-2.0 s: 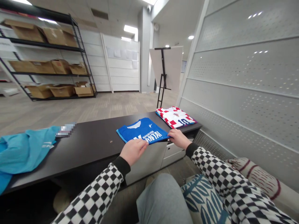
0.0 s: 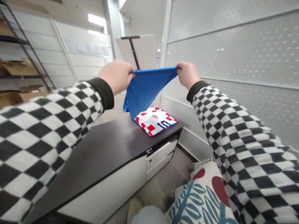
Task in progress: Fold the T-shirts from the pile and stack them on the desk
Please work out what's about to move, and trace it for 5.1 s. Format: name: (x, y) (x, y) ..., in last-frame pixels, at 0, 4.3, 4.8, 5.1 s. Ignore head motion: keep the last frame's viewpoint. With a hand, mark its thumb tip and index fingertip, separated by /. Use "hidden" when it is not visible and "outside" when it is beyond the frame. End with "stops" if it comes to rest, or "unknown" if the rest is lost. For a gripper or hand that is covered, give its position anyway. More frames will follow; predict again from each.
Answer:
blue YANTAI T-shirt: (147, 87) (156, 119) stops
purple T-shirt with pink sleeve: hidden hidden (40, 181) (27, 192)

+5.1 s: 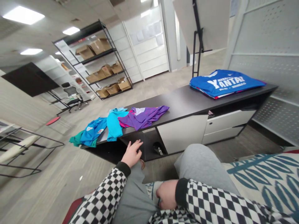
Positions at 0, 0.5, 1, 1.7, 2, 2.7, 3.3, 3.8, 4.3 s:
purple T-shirt with pink sleeve: (144, 117) (144, 117) (155, 117) (155, 118) (157, 118) (155, 118) (154, 118) (150, 116) (154, 122)
turquoise T-shirt: (115, 122) (115, 122) (113, 120) (96, 118) (91, 118) (100, 122) (101, 126) stops
left hand: (139, 148)/(143, 141) (141, 123)/(141, 121) (124, 122)/(121, 118) unknown
right hand: (161, 209)/(161, 204) (151, 156)/(149, 157) (154, 127)/(153, 119) (157, 128)/(153, 120) (157, 129)/(153, 120) (156, 130)/(152, 121) (153, 123)/(152, 122) (162, 109)/(159, 103) (180, 101)/(177, 96)

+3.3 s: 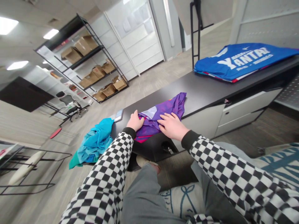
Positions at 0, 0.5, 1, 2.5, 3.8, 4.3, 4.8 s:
purple T-shirt with pink sleeve: (159, 117) (155, 116) (161, 123) (171, 118) (168, 116) (168, 117) (167, 114)
left hand: (143, 117)/(138, 110) (135, 104)/(134, 104) (136, 114)/(129, 117) (149, 111)/(144, 104) (138, 121)/(136, 117) (150, 103)/(150, 104) (153, 101)/(148, 99)
right hand: (160, 125)/(158, 123) (169, 107)/(164, 100) (191, 93)/(185, 88) (170, 95)/(172, 85) (172, 94)/(176, 89) (172, 93)/(173, 94) (169, 95)/(170, 90)

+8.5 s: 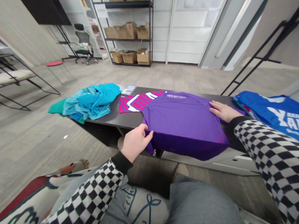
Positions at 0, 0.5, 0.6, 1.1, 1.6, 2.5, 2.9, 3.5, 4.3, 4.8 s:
left hand: (150, 132)/(147, 131) (138, 125)/(136, 127) (133, 125)/(131, 127) (140, 128)/(137, 127) (134, 128)/(132, 131) (139, 132)/(140, 134) (138, 133)/(136, 131) (136, 136)/(136, 138) (147, 104)/(146, 99) (152, 103)/(147, 101)

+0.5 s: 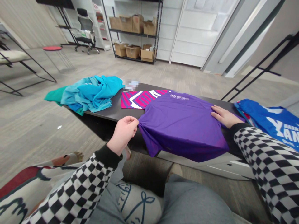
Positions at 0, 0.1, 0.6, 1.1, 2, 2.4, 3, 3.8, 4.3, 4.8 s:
left hand: (139, 122)/(137, 124) (134, 122)/(132, 123) (141, 126)/(138, 124) (135, 125)/(133, 127) (140, 130)/(140, 131) (140, 130)/(136, 128) (135, 133)/(136, 135) (150, 101)/(149, 96) (154, 101)/(150, 99) (177, 98)/(175, 94)
right hand: (211, 114)/(207, 105) (211, 113)/(208, 105) (212, 113)/(210, 107) (212, 113)/(211, 107) (212, 113)/(211, 107) (213, 113)/(212, 107) (213, 113)/(212, 107) (210, 113)/(208, 107) (210, 115)/(211, 109) (187, 98)/(186, 98)

